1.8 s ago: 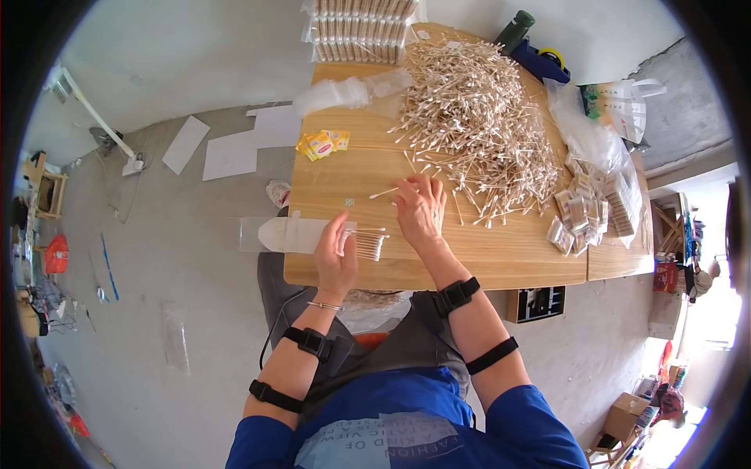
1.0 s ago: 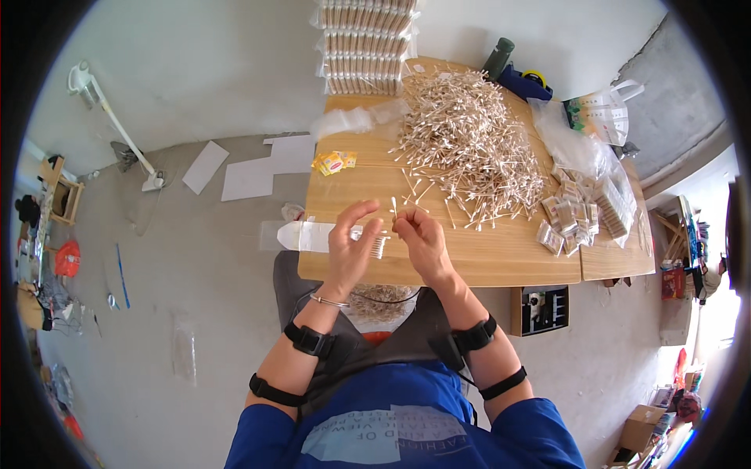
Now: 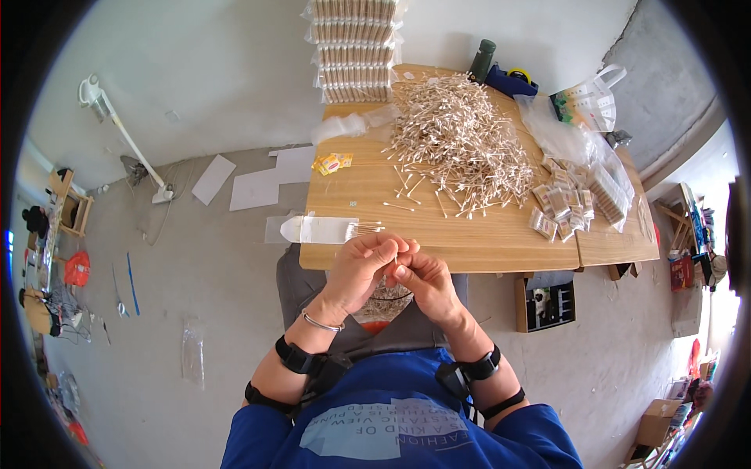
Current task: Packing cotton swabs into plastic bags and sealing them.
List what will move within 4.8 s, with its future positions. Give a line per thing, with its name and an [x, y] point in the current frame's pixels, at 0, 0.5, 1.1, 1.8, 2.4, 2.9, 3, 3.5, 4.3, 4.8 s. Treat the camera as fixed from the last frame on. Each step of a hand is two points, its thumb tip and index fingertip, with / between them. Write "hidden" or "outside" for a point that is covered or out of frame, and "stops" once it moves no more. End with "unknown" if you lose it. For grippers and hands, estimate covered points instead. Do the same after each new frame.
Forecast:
wooden cotton swab: [395, 260] [395, 255] [396, 254] [382, 284] hidden hidden hidden hidden hidden hidden
wooden cotton swab: hidden hidden hidden hidden [407, 188] [405, 186] [407, 188] [419, 202] stops
wooden cotton swab: hidden hidden hidden hidden [400, 177] [400, 177] [400, 177] [397, 176] [401, 188] [395, 196]
left hand: [391, 242]/[403, 245] [386, 239]/[397, 242] [392, 245]/[402, 250] [374, 277]/[366, 267] [373, 248]/[362, 223] [401, 196]/[397, 189] [401, 200]/[395, 194] [399, 197]/[391, 191] [392, 195]/[389, 190] [388, 201]/[385, 198]
right hand: [395, 268]/[386, 272] [394, 263]/[390, 266] [400, 262]/[389, 270] [383, 289]/[386, 290] [413, 209]/[419, 206] [432, 222]/[436, 220] [430, 222]/[433, 219] [425, 223]/[427, 219] [441, 226]/[446, 214] [448, 231]/[455, 218]

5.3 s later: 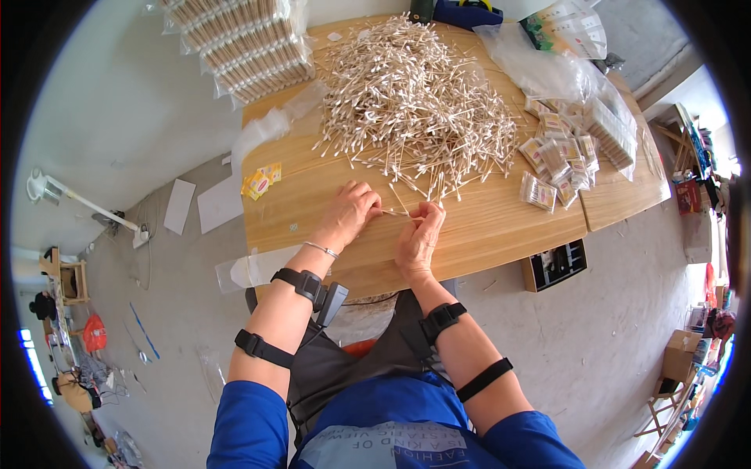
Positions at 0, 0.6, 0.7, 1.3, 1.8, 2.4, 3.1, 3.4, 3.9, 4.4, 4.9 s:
row of cotton swabs: [317, 263] [317, 263] [317, 263] [317, 263] [309, 262] [297, 263] [293, 264] [292, 265] [293, 262] stops
left hand: [376, 212]/[375, 203] [364, 298]/[357, 294] [365, 303]/[358, 298] [323, 257]/[311, 241] [276, 253]/[279, 235] [273, 258]/[287, 231] [269, 259]/[284, 231] [253, 259]/[274, 231] [263, 254]/[283, 226] [260, 252]/[282, 224] [309, 293]/[301, 275]
right hand: [415, 225]/[420, 205] [414, 214]/[417, 200] [414, 214]/[416, 200] [357, 231]/[357, 223] [330, 246]/[329, 237] [313, 264]/[317, 226] [312, 256]/[311, 222] [314, 280]/[306, 233] [312, 250]/[313, 218] [305, 288]/[315, 240] [308, 289]/[313, 237]

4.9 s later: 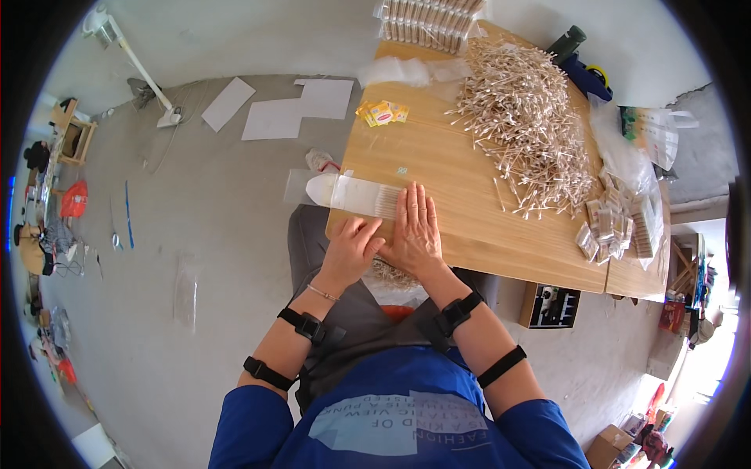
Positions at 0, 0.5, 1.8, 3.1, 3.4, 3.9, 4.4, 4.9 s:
small bunch of cotton swabs: hidden hidden hidden hidden [521, 197] [466, 179] [457, 192] [453, 190]
left hand: [383, 239]/[379, 219] [401, 246]/[388, 214] [407, 231]/[389, 198] [374, 206]/[364, 182] [366, 203]/[351, 183] [370, 208]/[359, 188] [370, 209]/[363, 190] [371, 210]/[363, 192]
right hand: [375, 236]/[406, 189] [378, 237]/[406, 189] [385, 227]/[404, 189] [380, 227]/[415, 184] [492, 206]/[524, 198] [451, 192]/[462, 167] [447, 218]/[454, 195] [457, 191]/[461, 183]

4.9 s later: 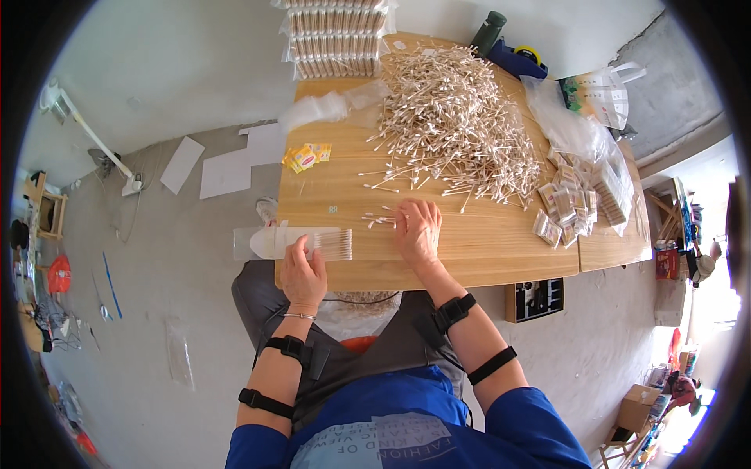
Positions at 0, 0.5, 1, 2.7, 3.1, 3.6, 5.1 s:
wooden cotton swab: hidden [377, 175] [373, 249] [382, 263] [365, 283] [367, 289] [372, 296]
left hand: [316, 251]/[305, 236] [317, 251]/[305, 237] [363, 243]/[363, 235] [368, 283]/[369, 271] [366, 281]/[365, 274] [361, 287]/[368, 272] [363, 286]/[374, 281]
right hand: [396, 214]/[399, 205] [387, 200]/[392, 199] [376, 268]/[377, 269] [416, 259]/[412, 262] [374, 289]/[378, 284] [370, 303]/[366, 302] [375, 307]/[368, 308]

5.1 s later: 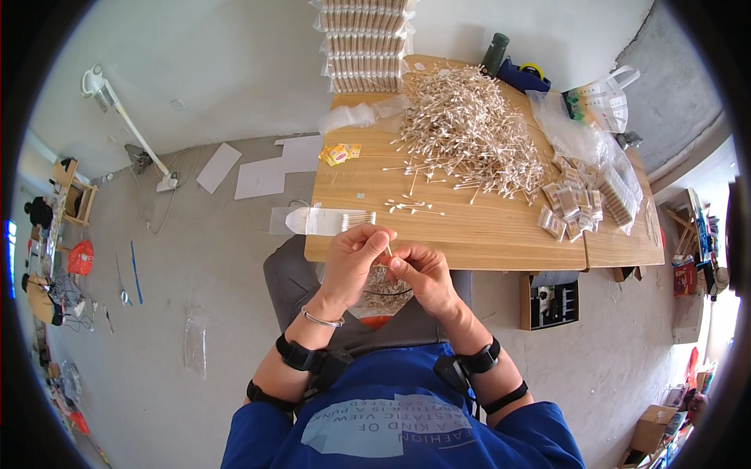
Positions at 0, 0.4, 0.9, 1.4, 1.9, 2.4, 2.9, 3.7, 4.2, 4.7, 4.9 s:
wooden cotton swab: [388, 249] [390, 245] [390, 247] [389, 245] [386, 257] [383, 252] [376, 267] hidden hidden hidden hidden
left hand: [381, 234]/[390, 236] [380, 237]/[392, 241] [385, 241]/[394, 247] [383, 239]/[393, 241] [380, 246]/[385, 251] [384, 250]/[387, 254] [372, 252]/[375, 258] [390, 248]/[386, 224] [388, 243]/[376, 220] unknown
right hand: [390, 259]/[385, 263] [392, 259]/[382, 263] [393, 255]/[388, 264] [397, 253]/[386, 267] [387, 261]/[380, 268] [387, 259]/[378, 268] [383, 270]/[381, 282] [409, 238]/[417, 211] [413, 191]/[418, 170] [427, 214]/[444, 190] [432, 214]/[442, 193]

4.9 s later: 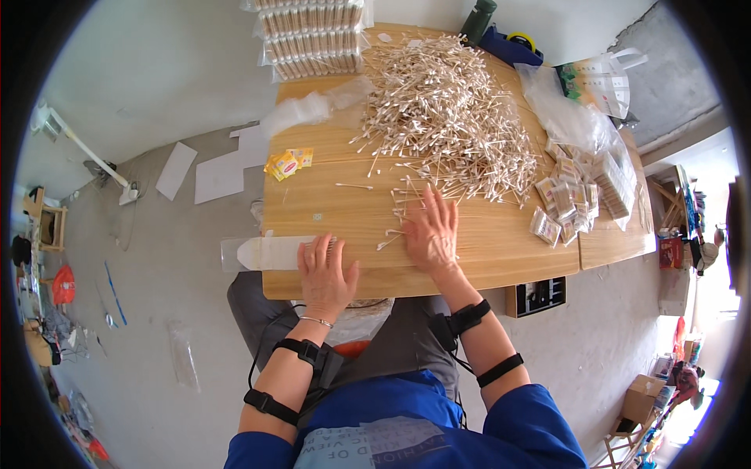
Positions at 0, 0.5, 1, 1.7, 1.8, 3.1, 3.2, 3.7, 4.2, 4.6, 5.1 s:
wooden cotton swab: hidden hidden hidden hidden hidden [405, 200] [406, 201] [397, 214] [370, 261] [349, 275] [320, 262]
right hand: [405, 224]/[417, 198] [412, 229]/[422, 208] [386, 210]/[388, 206] [394, 248]/[395, 237] [395, 249]/[396, 237] [398, 206]/[400, 204] [402, 206]/[405, 200] [398, 210]/[391, 216] [379, 265]/[365, 271] [375, 284]/[352, 285] [358, 287]/[350, 298]

